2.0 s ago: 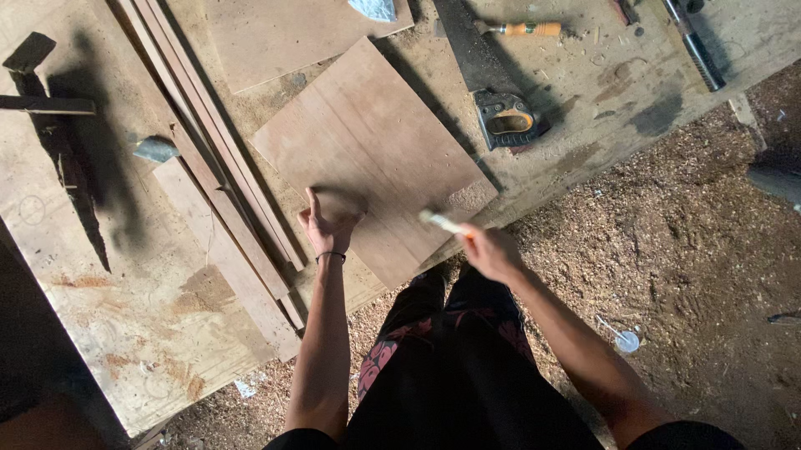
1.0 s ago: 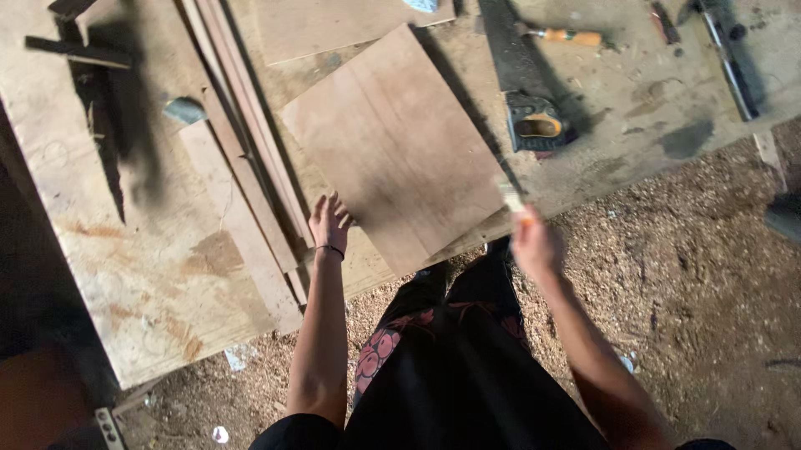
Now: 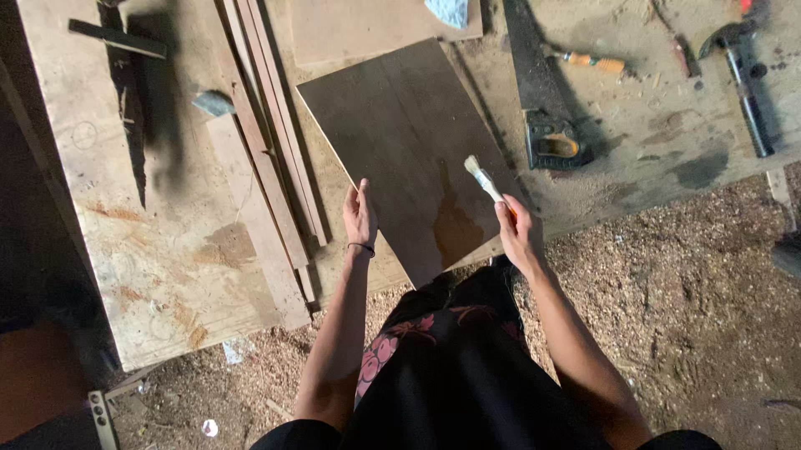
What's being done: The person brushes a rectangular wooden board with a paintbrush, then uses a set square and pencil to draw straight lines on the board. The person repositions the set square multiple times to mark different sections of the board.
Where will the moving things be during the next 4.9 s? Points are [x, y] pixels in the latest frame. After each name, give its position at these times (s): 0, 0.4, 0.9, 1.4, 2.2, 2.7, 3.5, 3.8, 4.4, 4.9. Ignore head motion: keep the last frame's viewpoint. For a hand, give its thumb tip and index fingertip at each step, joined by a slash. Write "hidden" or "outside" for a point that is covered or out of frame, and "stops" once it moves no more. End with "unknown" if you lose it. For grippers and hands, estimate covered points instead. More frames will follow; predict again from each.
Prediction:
paintbrush with orange-tipped handle: [487, 185] [487, 183] [486, 172] [523, 147] [384, 193] [375, 188] [489, 86] [349, 152] [346, 135] [406, 84]
left hand: [363, 180]/[371, 185] [362, 172]/[371, 180] [340, 182]/[360, 199] [336, 189]/[362, 203] [322, 201]/[362, 199] [320, 200]/[355, 201] [349, 212]/[353, 207] [357, 207]/[358, 208] [424, 219]/[409, 179] [417, 209]/[405, 173]
right hand: [497, 203]/[497, 194] [495, 193]/[490, 192] [487, 185]/[485, 179] [510, 151]/[510, 154] [409, 202]/[405, 193] [398, 188]/[393, 180] [483, 89]/[482, 92] [369, 170]/[368, 155] [364, 153]/[358, 138] [403, 104]/[406, 97]

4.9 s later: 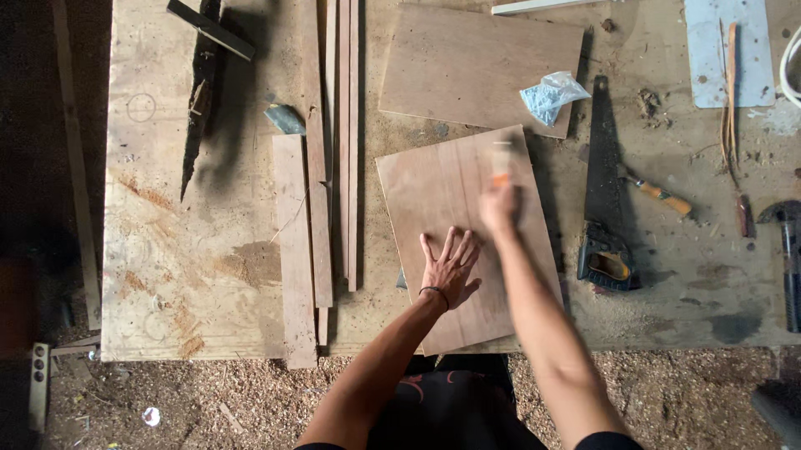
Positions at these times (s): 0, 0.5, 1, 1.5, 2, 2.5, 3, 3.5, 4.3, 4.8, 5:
paintbrush with orange-tipped handle: [502, 162] [550, 159] [518, 198] [419, 324] [472, 337] [589, 346] [627, 366] [582, 363] [524, 350] [596, 339] [467, 345]
left hand: [479, 285]/[477, 246] [459, 271]/[483, 249] [457, 263]/[484, 250] [436, 222]/[456, 204] [482, 272]/[506, 250] [466, 276]/[476, 260] [434, 285]/[457, 276] [430, 290]/[452, 279] [419, 292]/[438, 265] [424, 294]/[439, 272] [437, 290]/[456, 274]
right hand: [492, 179]/[497, 174] [545, 165]/[548, 160] [521, 215]/[522, 213] [440, 337]/[429, 323] [480, 368]/[482, 356] [576, 363]/[575, 355] [604, 371]/[615, 359] [578, 382]/[587, 365] [514, 366]/[528, 342] [588, 351]/[584, 348] [486, 366]/[480, 357]

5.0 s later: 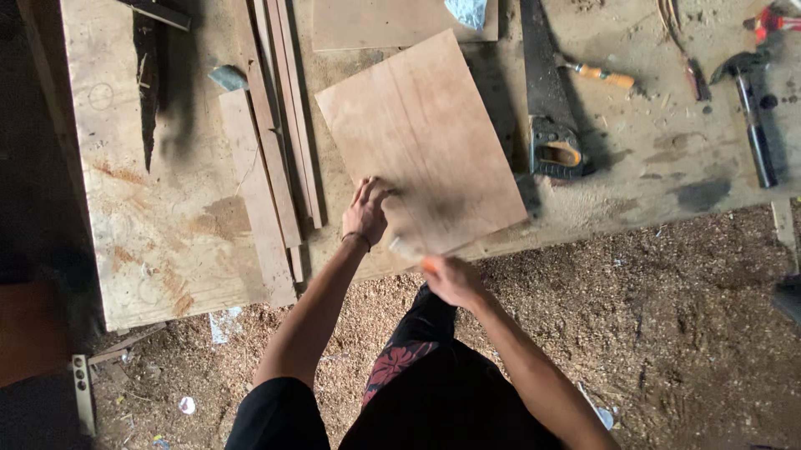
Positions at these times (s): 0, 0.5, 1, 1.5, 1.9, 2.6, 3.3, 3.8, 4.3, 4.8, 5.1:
paintbrush with orange-tipped handle: [412, 255] [506, 150] [539, 104] [422, 119] [437, 237] [426, 192] [404, 127] [428, 204] [451, 231] [505, 183] [521, 125]
left hand: [377, 211]/[392, 193] [393, 205]/[399, 196] [402, 216]/[393, 196] [406, 263]/[393, 258] [395, 276]/[397, 273] [406, 272]/[400, 271] [413, 275]/[402, 274] [410, 276]/[399, 273] [410, 270]/[398, 267] [459, 229]/[425, 216] [494, 223]/[454, 197]
right hand: [431, 270]/[426, 264] [508, 164]/[507, 163] [529, 113]/[534, 109] [429, 125]/[430, 117] [447, 224]/[439, 227] [434, 179]/[434, 181] [416, 135]/[420, 136] [444, 197]/[445, 198] [464, 215]/[461, 218] [525, 172]/[528, 175] [538, 129]/[539, 134]

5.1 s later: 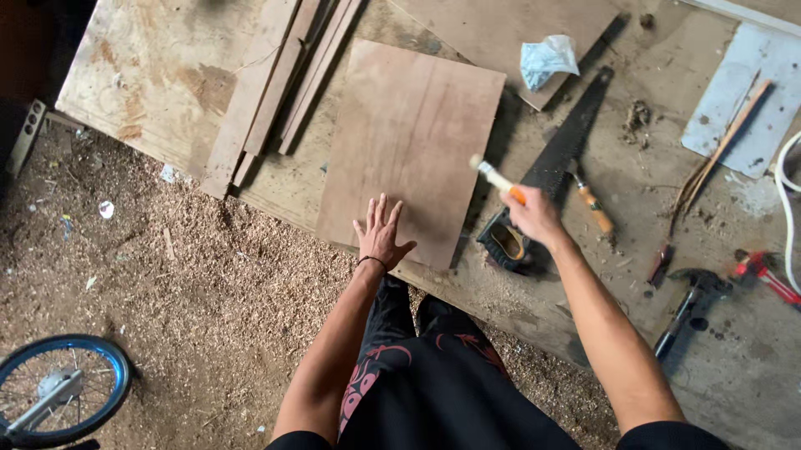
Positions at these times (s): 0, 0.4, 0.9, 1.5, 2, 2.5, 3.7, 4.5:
paintbrush with orange-tipped handle: [498, 180] [575, 202] [468, 241] [503, 214] [558, 241] [603, 289] [620, 305] [620, 305]
hand saw with black and yellow handle: [549, 170] [549, 170] [549, 170] [549, 170] [549, 170] [549, 170] [553, 174] [615, 84]
small dark red sandpaper piece: hidden hidden hidden hidden hidden hidden [510, 275] [529, 277]
left hand: [413, 246]/[397, 201] [418, 244]/[405, 206] [406, 236]/[410, 204] [408, 237]/[411, 206] [422, 244]/[419, 210] [506, 295]/[514, 271] [507, 252]/[518, 241] [396, 180]/[391, 159]
right hand: [503, 196]/[504, 200] [569, 216]/[564, 224] [482, 242]/[477, 240] [498, 235]/[493, 223] [570, 252]/[562, 256] [589, 309]/[585, 307] [509, 286]/[516, 268] [458, 247]/[458, 241]

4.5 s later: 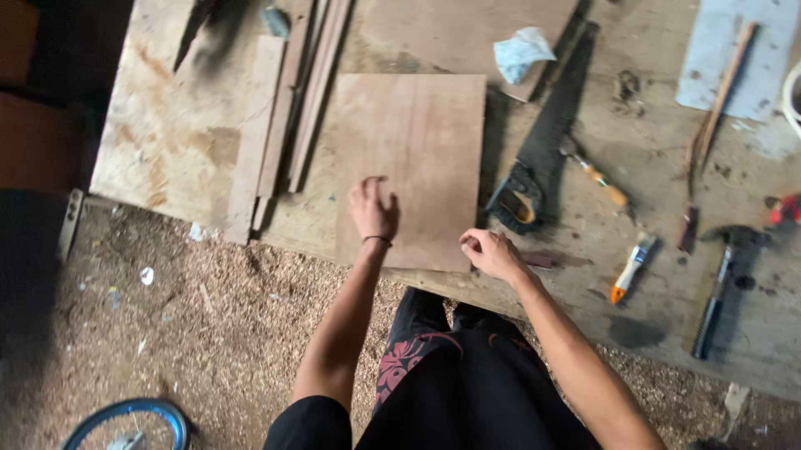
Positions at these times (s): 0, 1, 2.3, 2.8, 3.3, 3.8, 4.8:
rectangular plywood board: [411, 171] [405, 170] [538, 209] [489, 200] [484, 192] [443, 189] [443, 189]
yellow pencil: hidden hidden [421, 182] [359, 188] [365, 184] [326, 183] [332, 204]
metal triangular set square: hidden hidden [367, 196] [376, 198] [376, 196] [377, 199] [394, 202]
left hand: [393, 197]/[384, 179] [331, 171]/[335, 181] [411, 199]/[409, 196] [378, 203]/[359, 205] [391, 215]/[356, 193] [359, 189]/[342, 194] [364, 217]/[347, 218]
right hand: [465, 248]/[465, 242] [479, 190]/[501, 177] [635, 228]/[644, 231] [575, 211]/[578, 216] [566, 214]/[580, 213] [483, 215]/[485, 214] [403, 228]/[401, 221]

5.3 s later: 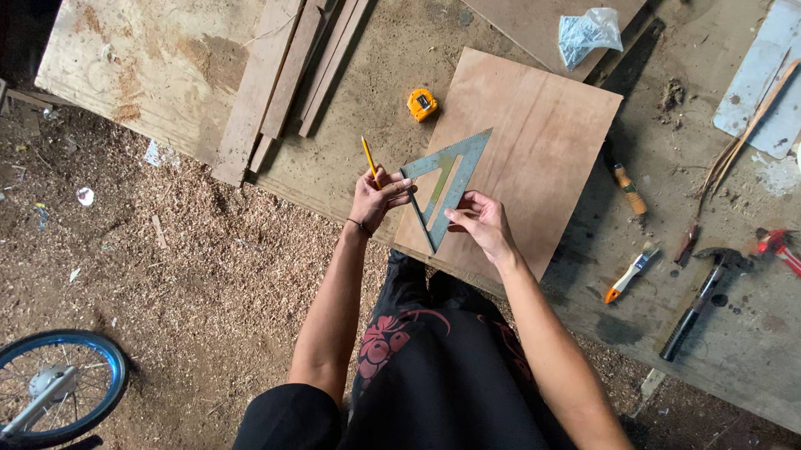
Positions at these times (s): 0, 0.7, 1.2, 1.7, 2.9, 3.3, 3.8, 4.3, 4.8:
yellow pencil: [369, 159] [393, 212] [391, 219] [371, 233] [358, 218] [353, 214] [348, 212] [356, 219] [354, 216]
metal triangular set square: [443, 184] [443, 208] [438, 210] [433, 219] [406, 228] [388, 243] [380, 247] [384, 250] [386, 252]
left hand: [403, 182]/[380, 180] [415, 225]/[396, 233] [412, 234]/[396, 243] [405, 241]/[385, 249] [383, 232]/[372, 221] [369, 235]/[364, 224] [366, 226]/[360, 220] [370, 226]/[363, 216] [372, 227]/[364, 224]
right hand: [448, 211]/[450, 203] [465, 213]/[461, 201] [446, 226]/[456, 193] [437, 260]/[457, 203] [416, 244]/[425, 234] [430, 227]/[428, 232] [422, 244]/[417, 253] stops

